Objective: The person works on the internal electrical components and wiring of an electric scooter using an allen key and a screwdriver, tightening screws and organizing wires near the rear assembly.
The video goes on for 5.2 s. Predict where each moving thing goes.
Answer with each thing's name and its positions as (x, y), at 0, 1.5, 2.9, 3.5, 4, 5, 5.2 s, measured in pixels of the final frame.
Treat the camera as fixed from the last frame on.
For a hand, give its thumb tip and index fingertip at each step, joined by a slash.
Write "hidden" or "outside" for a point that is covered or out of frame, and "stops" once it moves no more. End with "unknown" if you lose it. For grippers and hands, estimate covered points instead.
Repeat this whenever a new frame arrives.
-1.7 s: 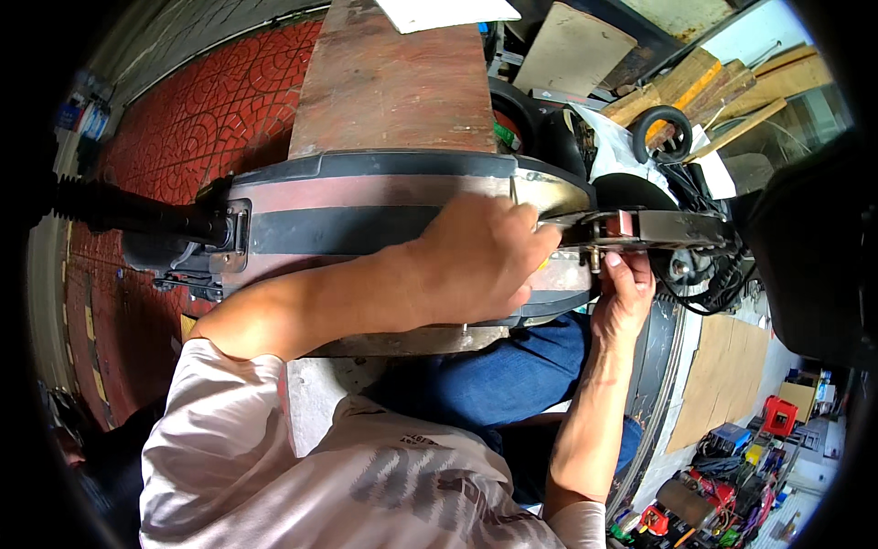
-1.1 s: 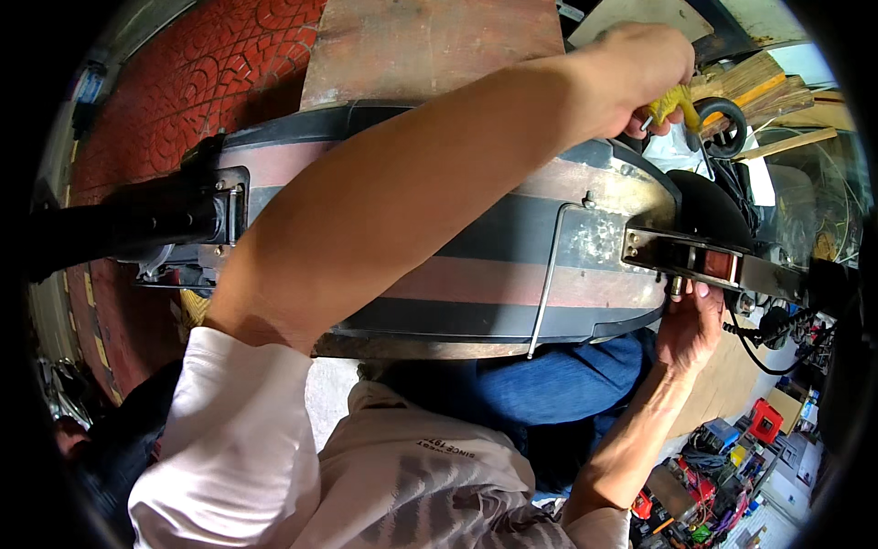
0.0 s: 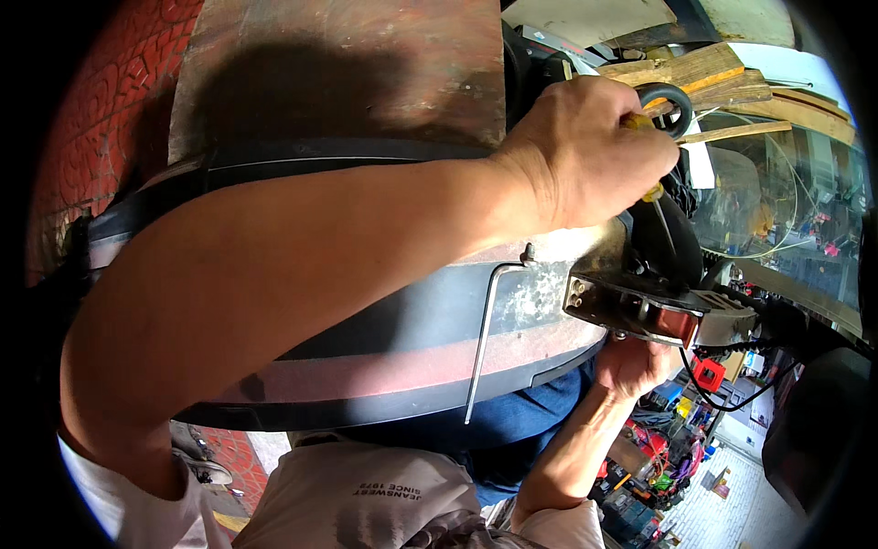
yellow-handled screwdriver: (653, 194) (643, 269) (626, 305) (637, 309) (645, 313) hidden hidden
left hand: (646, 148)/(625, 155) (622, 294)/(633, 272) (599, 309)/(627, 287) (611, 337)/(620, 306) (620, 333)/(618, 311) (625, 363)/(637, 336) (624, 352)/(636, 323)
right hand: (659, 338)/(674, 290) (647, 323)/(659, 280) stops

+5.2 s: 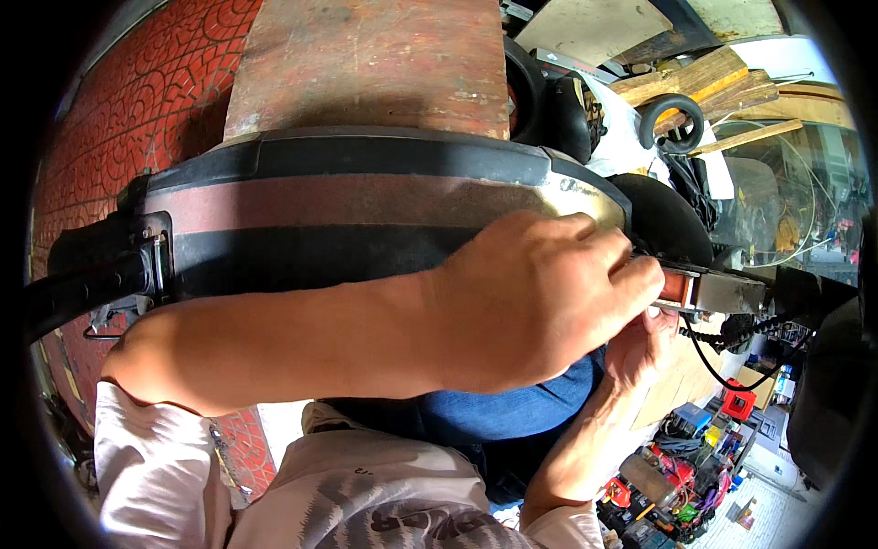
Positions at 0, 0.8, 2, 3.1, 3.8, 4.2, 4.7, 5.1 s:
yellow-handled screwdriver: hidden (604, 236) (648, 178) (648, 188) (648, 206) (659, 208) stops
left hand: (616, 314)/(624, 282) (581, 246)/(580, 236) (662, 147)/(646, 139) (679, 156)/(654, 141) (645, 184)/(646, 168) (644, 174)/(652, 169) (659, 194)/(669, 190) (657, 198)/(668, 193)
right hand: (653, 307)/(663, 268) (668, 314)/(674, 277) (680, 308)/(675, 278) (681, 308)/(674, 276) (681, 315)/(680, 278) (681, 315)/(680, 280) (677, 316)/(681, 272) (670, 313)/(680, 269)

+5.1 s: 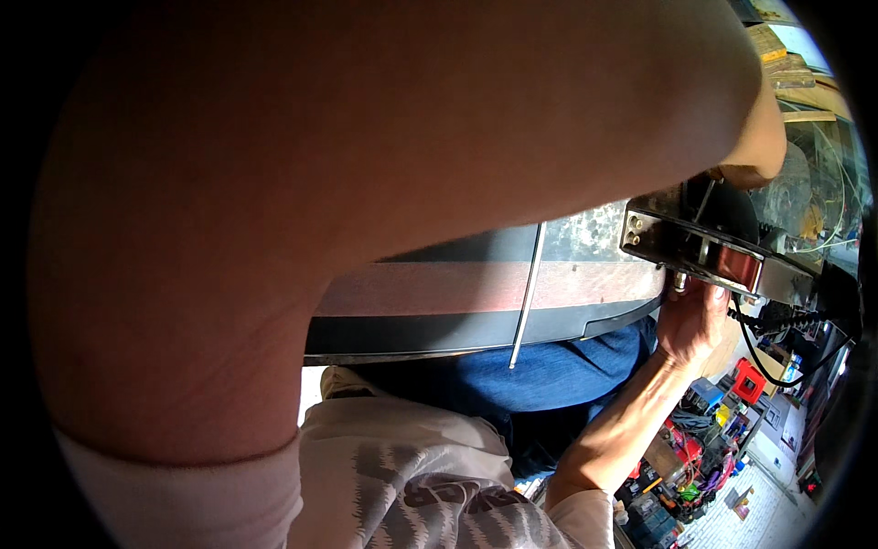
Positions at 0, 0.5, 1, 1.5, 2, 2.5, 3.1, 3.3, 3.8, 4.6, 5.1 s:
yellow-handled screwdriver: (715, 180) (710, 196) (708, 200) (704, 142) (691, 161) (691, 166) (688, 166) (682, 164) (686, 168) (690, 171) (694, 170)
left hand: (713, 166)/(721, 162) (708, 171)/(715, 164) (706, 164)/(710, 158) (710, 129)/(698, 130) (702, 137)/(672, 133) (700, 144)/(684, 131) (680, 147)/(672, 134) (677, 148)/(669, 135) (685, 161)/(676, 146) (698, 157)/(689, 143) (708, 151)/(698, 138)

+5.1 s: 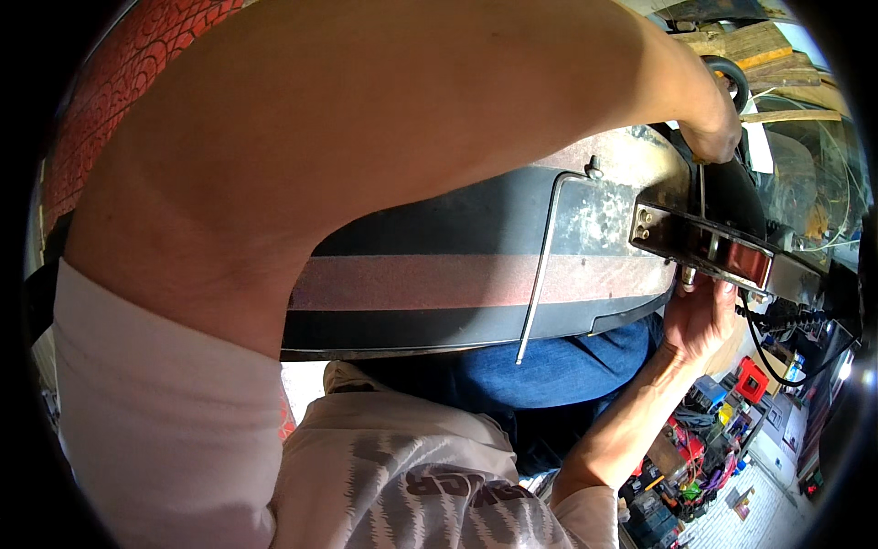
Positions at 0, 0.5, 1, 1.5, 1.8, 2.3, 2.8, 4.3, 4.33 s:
yellow-handled screwdriver: (701, 165) (697, 167) (709, 166) (718, 172) (719, 170) (717, 194) (706, 158) (427, 179) (425, 182)
left hand: (715, 145)/(704, 132) (715, 149)/(705, 136) (720, 143)/(715, 130) (704, 132)/(703, 119) (653, 108)/(655, 98) (712, 138)/(719, 132) (700, 117)/(714, 113) (433, 132)/(421, 128) (430, 140)/(415, 130)
right hand: (728, 283)/(736, 237) (730, 283)/(737, 237) (729, 280)/(735, 238) (727, 282)/(734, 236) (723, 284)/(732, 238) (721, 281)/(732, 233) (721, 280)/(732, 231) (698, 241)/(690, 208) (696, 239)/(687, 206)

